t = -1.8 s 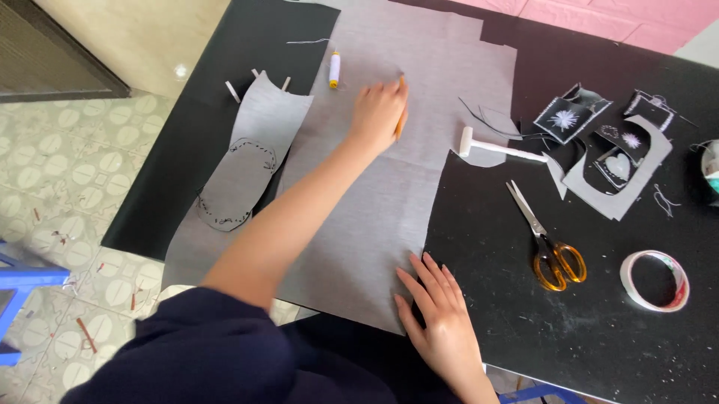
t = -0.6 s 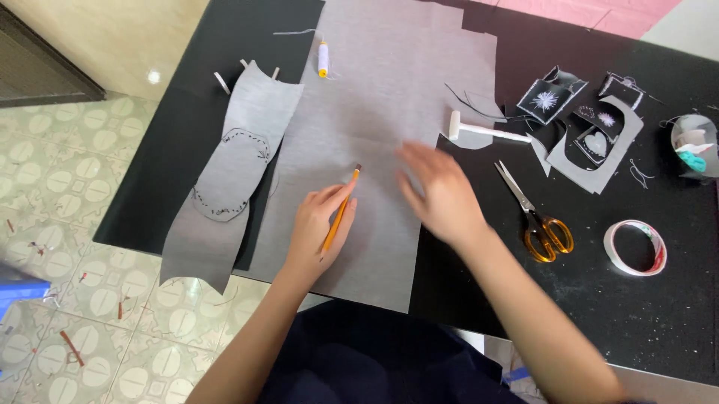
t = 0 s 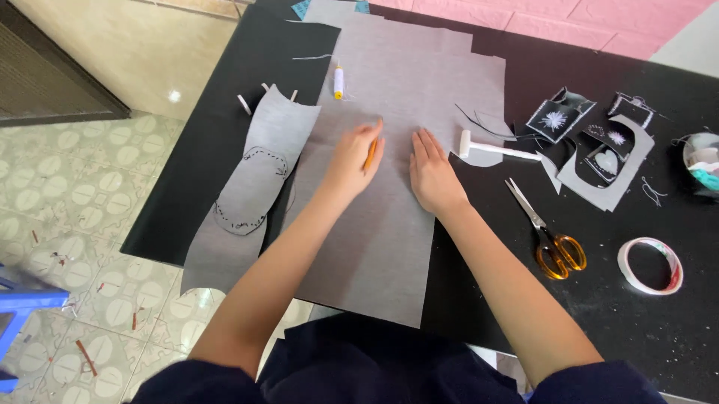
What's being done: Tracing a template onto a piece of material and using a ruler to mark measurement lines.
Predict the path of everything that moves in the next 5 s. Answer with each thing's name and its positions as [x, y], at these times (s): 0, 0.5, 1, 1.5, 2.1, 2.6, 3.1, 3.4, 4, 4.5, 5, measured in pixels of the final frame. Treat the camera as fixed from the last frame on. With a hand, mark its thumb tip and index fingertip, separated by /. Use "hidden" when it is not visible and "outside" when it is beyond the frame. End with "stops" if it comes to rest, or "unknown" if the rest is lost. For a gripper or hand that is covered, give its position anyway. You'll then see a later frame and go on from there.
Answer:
orange pencil: [372, 151] [328, 204] [392, 193] [405, 183] [432, 187] [547, 158] [520, 168] [525, 165] [484, 172] [471, 166] [458, 163]
long gray stitched leather piece: [250, 191] [250, 191] [250, 191] [250, 191] [250, 191] [250, 191] [250, 191] [250, 191] [250, 191] [250, 191] [261, 174]
left hand: [384, 138]/[385, 124] [324, 196]/[328, 173] [382, 190]/[386, 171] [391, 186]/[394, 164] [392, 199]/[405, 169] [416, 243]/[407, 201] [433, 234]/[420, 193] [370, 201]/[366, 176] [360, 205]/[351, 176] [279, 165]/[264, 139] [257, 156]/[243, 145]
right hand: [413, 158]/[415, 137] [422, 163]/[419, 139] [420, 164]/[420, 144] [411, 198]/[404, 170] [389, 217]/[384, 199] [517, 170]/[489, 185] [473, 158]/[466, 159] [473, 161]/[477, 190] [447, 174]/[438, 184] [436, 180]/[430, 181] [441, 195]/[430, 177]

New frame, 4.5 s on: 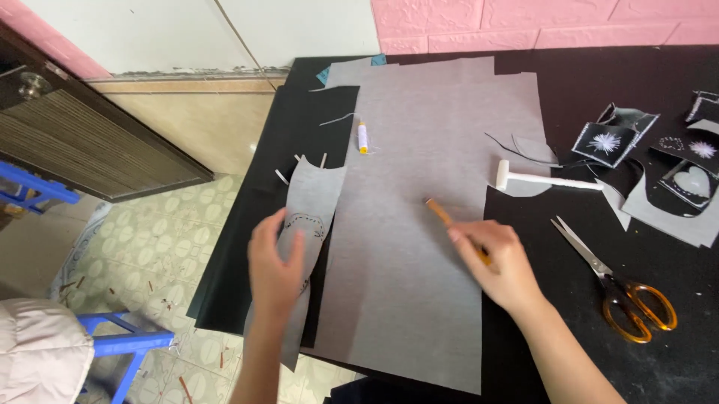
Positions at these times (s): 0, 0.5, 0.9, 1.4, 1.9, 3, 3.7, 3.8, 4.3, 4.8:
orange pencil: [462, 235] [455, 227] [449, 209] stops
long gray stitched leather piece: [302, 256] [288, 239] [373, 275] [436, 253] [445, 233] [447, 253] [443, 257] [445, 257] [440, 252] [404, 261]
left hand: [298, 233]/[284, 210] [279, 227]/[271, 216] [362, 260]/[353, 235] [391, 291]/[397, 272] [328, 251]/[335, 226] [314, 269]/[304, 240] [326, 275]/[303, 248] [326, 276]/[309, 250] [369, 311]/[362, 259] [312, 298]/[335, 278]
right hand: [452, 234]/[447, 235] [465, 245]/[450, 228] [458, 246]/[426, 237] [477, 215]/[476, 237] [497, 204]/[493, 217] [487, 210]/[485, 231] [485, 202]/[495, 197] [484, 209]/[490, 203] [484, 212]/[473, 210] [444, 239]/[454, 207]

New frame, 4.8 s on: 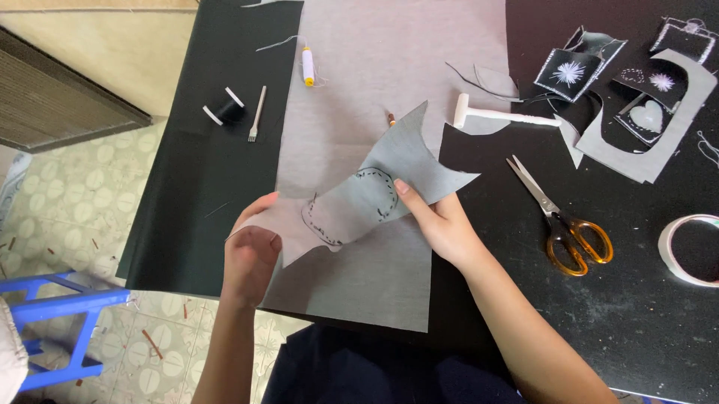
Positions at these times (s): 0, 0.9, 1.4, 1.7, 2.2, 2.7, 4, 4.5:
long gray stitched leather piece: [349, 208] [323, 191] [302, 216] [291, 223] [312, 226] [307, 219] [313, 217] [307, 218]
left hand: [246, 252]/[276, 229] [223, 221]/[247, 231] [182, 224]/[204, 250] [183, 207]/[205, 231] [227, 237]/[230, 174] [252, 212]/[250, 181] [233, 216]/[238, 195] [225, 194]/[167, 188]
right hand: [393, 182]/[406, 147] [404, 182]/[401, 165] [389, 190]/[410, 164] [389, 196]/[397, 192] [373, 218]/[385, 223] [369, 222]/[368, 219] [368, 209]/[365, 203] [367, 217]/[361, 200]

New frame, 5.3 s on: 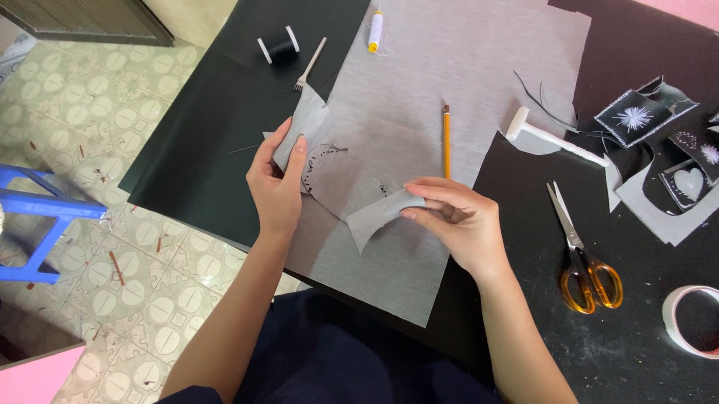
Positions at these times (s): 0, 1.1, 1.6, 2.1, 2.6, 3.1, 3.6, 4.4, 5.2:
long gray stitched leather piece: [343, 186] [346, 185] [344, 184] [342, 188] [342, 185] [345, 183] [355, 186] [365, 171] [374, 178]
left hand: [304, 144]/[292, 122] [303, 145]/[292, 121] [302, 145]/[292, 121] [303, 149]/[291, 122] [288, 141]/[271, 112] [284, 139]/[272, 121] [299, 140]/[283, 114] [373, 233]/[375, 207] [374, 213]/[383, 203]

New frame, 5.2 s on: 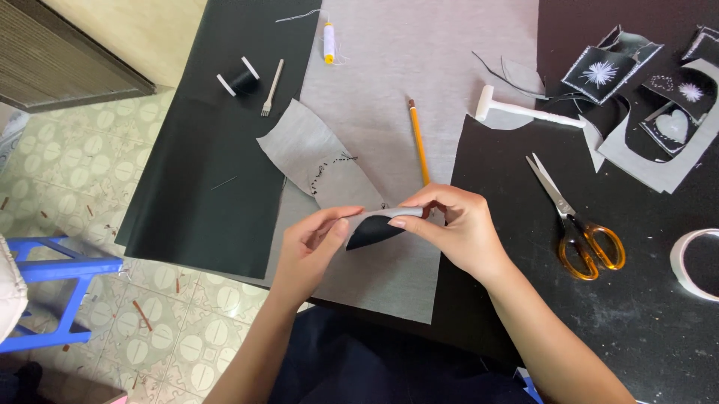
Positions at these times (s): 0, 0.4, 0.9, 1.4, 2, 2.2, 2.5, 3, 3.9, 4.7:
long gray stitched leather piece: [345, 189] [338, 194] [337, 194] [339, 195] [339, 195] [339, 195] [340, 196] [338, 196] [341, 199] [344, 204]
left hand: [351, 222]/[359, 211] [350, 215]/[348, 202] [364, 219]/[354, 208] [369, 223]/[374, 203] [373, 222]/[374, 209] [374, 221]/[376, 211] [376, 223]/[375, 209] [368, 222]/[368, 215] [272, 168]/[267, 154] [284, 158]/[259, 145]
right hand: [392, 223]/[398, 211] [406, 207]/[390, 219] [386, 224]/[373, 218] [385, 216]/[379, 212] [385, 223]/[382, 215] [387, 222]/[384, 218] [385, 220]/[382, 216] [381, 231]/[379, 217] [390, 223]/[389, 221] [385, 236]/[381, 234]

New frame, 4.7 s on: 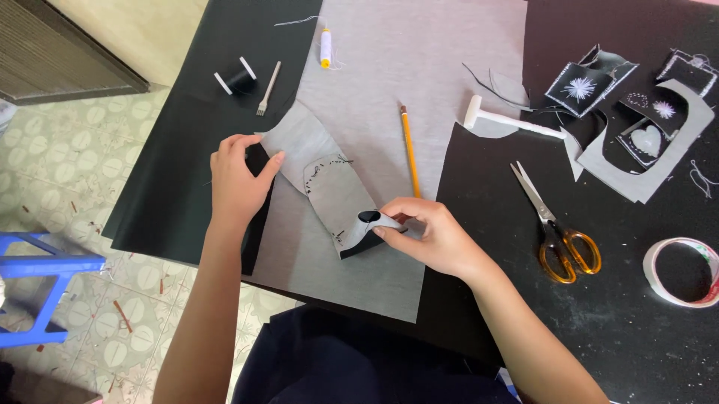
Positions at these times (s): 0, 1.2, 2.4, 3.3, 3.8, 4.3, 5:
left hand: [281, 154]/[257, 141] [277, 147]/[270, 143] [278, 152]/[274, 136] [277, 150]/[276, 142] [278, 151]/[272, 139] [278, 152]/[272, 139] [279, 152]/[278, 145]

